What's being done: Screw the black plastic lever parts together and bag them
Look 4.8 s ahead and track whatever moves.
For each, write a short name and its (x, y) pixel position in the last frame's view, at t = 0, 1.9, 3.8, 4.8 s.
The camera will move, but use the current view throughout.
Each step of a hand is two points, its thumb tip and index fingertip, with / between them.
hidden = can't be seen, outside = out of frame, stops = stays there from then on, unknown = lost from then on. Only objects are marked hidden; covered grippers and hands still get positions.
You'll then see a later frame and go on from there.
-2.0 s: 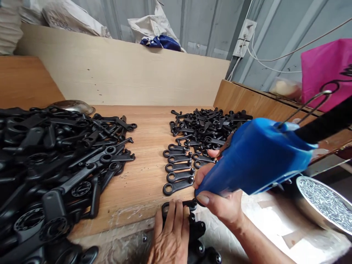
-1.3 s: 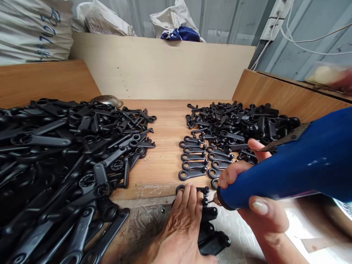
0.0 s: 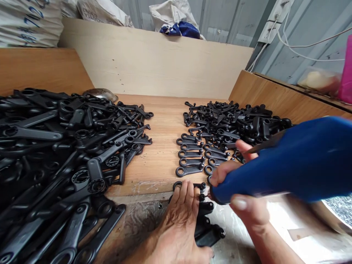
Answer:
blue electric screwdriver: (286, 165) (275, 188) hidden outside
left hand: (200, 255)/(197, 192) (213, 256)/(196, 191) (213, 248)/(196, 188) (212, 232)/(195, 189)
right hand: (250, 198)/(248, 140) (296, 248)/(258, 148) unknown

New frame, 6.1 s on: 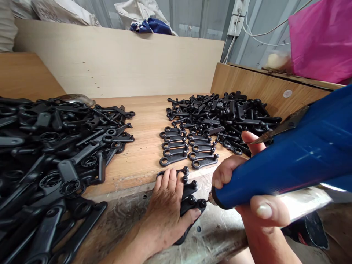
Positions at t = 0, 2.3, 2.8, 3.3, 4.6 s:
blue electric screwdriver: (291, 155) hidden hidden hidden outside
bunch of black plastic levers: (202, 152) (202, 152) (202, 152) (202, 152) (210, 158)

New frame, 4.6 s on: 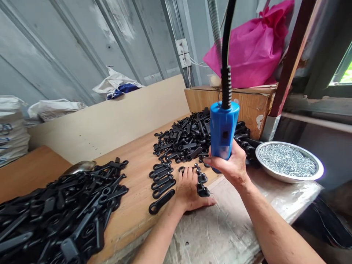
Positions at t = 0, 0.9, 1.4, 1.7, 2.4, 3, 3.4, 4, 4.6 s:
blue electric screwdriver: (271, 110) (185, 124) (207, 126) (206, 124) (203, 132) (198, 125) (199, 125) (195, 133) (200, 124)
left hand: (217, 204)/(198, 171) (217, 198)/(197, 169) (218, 197)/(199, 170) (218, 196)/(197, 169) (215, 194)/(198, 168) (214, 195)/(199, 170) (210, 193)/(199, 170) (210, 194)/(199, 168) (213, 194)/(197, 170)
right hand: (205, 157)/(211, 137) (186, 151)/(192, 139) (190, 150)/(193, 149) (188, 151)/(192, 153) (183, 162)/(190, 162) (182, 149)/(185, 148) (184, 150)/(186, 151) (179, 157)/(185, 154) (184, 145)/(188, 134)

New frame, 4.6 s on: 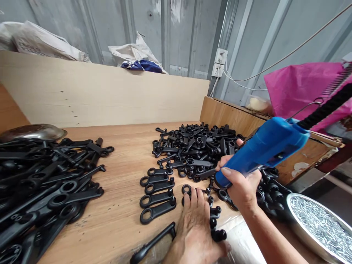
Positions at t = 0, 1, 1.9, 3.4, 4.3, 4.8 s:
blue electric screwdriver: (261, 150) (250, 150) (253, 150) (268, 156) (276, 166) (275, 170)
left hand: (230, 244)/(205, 195) (227, 236)/(206, 195) (231, 241)/(208, 197) (233, 246)/(207, 194) (234, 247)/(209, 195) unknown
right hand: (223, 166)/(230, 154) (216, 167)/(219, 168) (217, 167)/(220, 167) (224, 177)/(235, 158) (236, 201)/(240, 154) (225, 210)/(224, 175)

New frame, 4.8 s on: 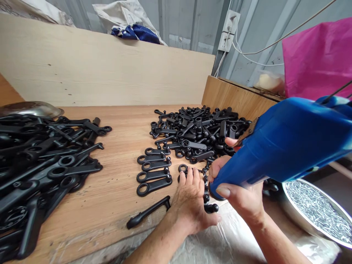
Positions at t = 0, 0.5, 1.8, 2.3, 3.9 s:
blue electric screwdriver: (278, 148) (274, 171) (296, 163) (289, 168) hidden
right hand: (216, 186)/(219, 153) (207, 196)/(215, 186) (244, 204)/(248, 144) (215, 207)/(221, 193) unknown

